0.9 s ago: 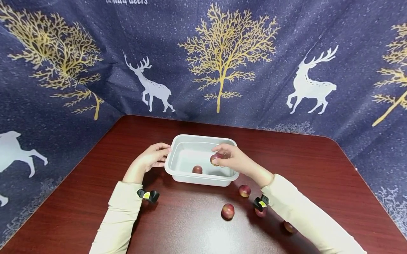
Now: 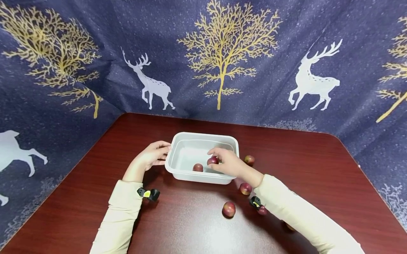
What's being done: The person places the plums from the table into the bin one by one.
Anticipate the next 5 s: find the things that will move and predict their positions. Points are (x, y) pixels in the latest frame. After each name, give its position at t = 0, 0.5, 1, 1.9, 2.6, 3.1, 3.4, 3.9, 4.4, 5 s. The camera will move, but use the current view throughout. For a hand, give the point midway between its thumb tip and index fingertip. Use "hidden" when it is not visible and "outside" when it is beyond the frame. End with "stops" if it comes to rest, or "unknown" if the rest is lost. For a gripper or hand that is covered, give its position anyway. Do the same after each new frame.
red plum: (212, 162) hidden hidden (221, 173) stops
right hand: (208, 161) (208, 161) (210, 159) (220, 172) (222, 194) (224, 205) (225, 211) (224, 213) stops

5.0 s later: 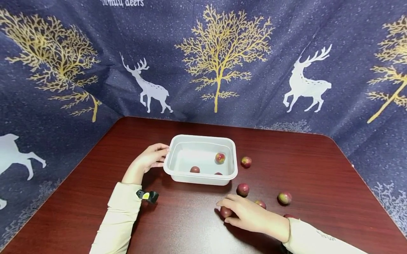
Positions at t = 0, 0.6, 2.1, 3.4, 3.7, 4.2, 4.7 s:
red and yellow plum: (226, 211) (225, 210) (226, 185) (217, 156) (213, 154) (208, 153) (207, 154)
right hand: (220, 214) (220, 211) (222, 182) (214, 154) (210, 151) (205, 150) (204, 152)

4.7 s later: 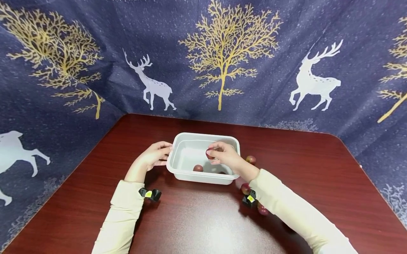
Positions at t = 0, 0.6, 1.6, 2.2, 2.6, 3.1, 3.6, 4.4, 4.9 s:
red and yellow plum: (211, 154) (211, 157) (190, 151) stops
right hand: (207, 151) (207, 155) (207, 154) (208, 151) (216, 151) (231, 152) (247, 163) (267, 180) (275, 202)

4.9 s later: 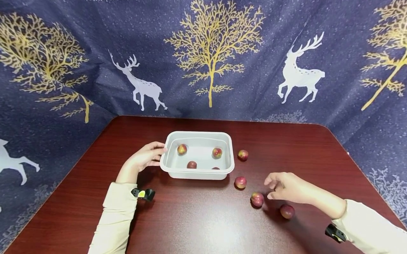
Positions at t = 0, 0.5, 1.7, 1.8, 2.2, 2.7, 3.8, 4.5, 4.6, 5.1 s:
red plum: (287, 211) (287, 211) (279, 210) (278, 210) (270, 205) (259, 194) (242, 173) (233, 157) (231, 156) (222, 151)
right hand: (266, 193) (277, 208) (274, 213) (273, 212) (267, 205) (257, 190) (239, 168) (232, 154) (231, 153) (223, 147)

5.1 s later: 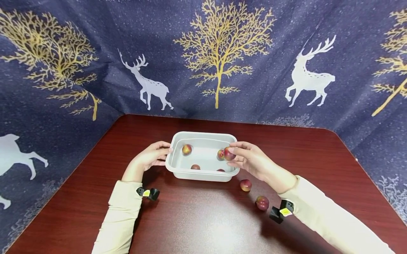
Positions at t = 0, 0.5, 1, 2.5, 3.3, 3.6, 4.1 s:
red plum: (230, 153) (223, 151) (219, 152) (215, 150) stops
right hand: (230, 149) (223, 146) (217, 148) (218, 148) (237, 154) (244, 158) (259, 164)

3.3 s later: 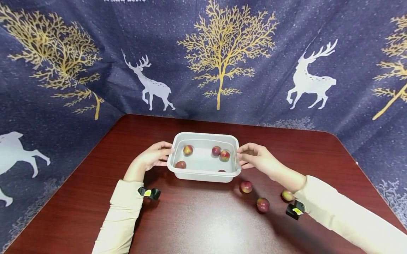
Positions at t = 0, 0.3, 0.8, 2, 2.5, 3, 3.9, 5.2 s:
red and green plum: (288, 195) (288, 195) (288, 195) (288, 195) (287, 193) (286, 192) (281, 187) (271, 175)
right hand: (238, 155) (245, 159) (260, 165) (284, 187) (283, 193) (282, 196) (275, 188) (268, 174)

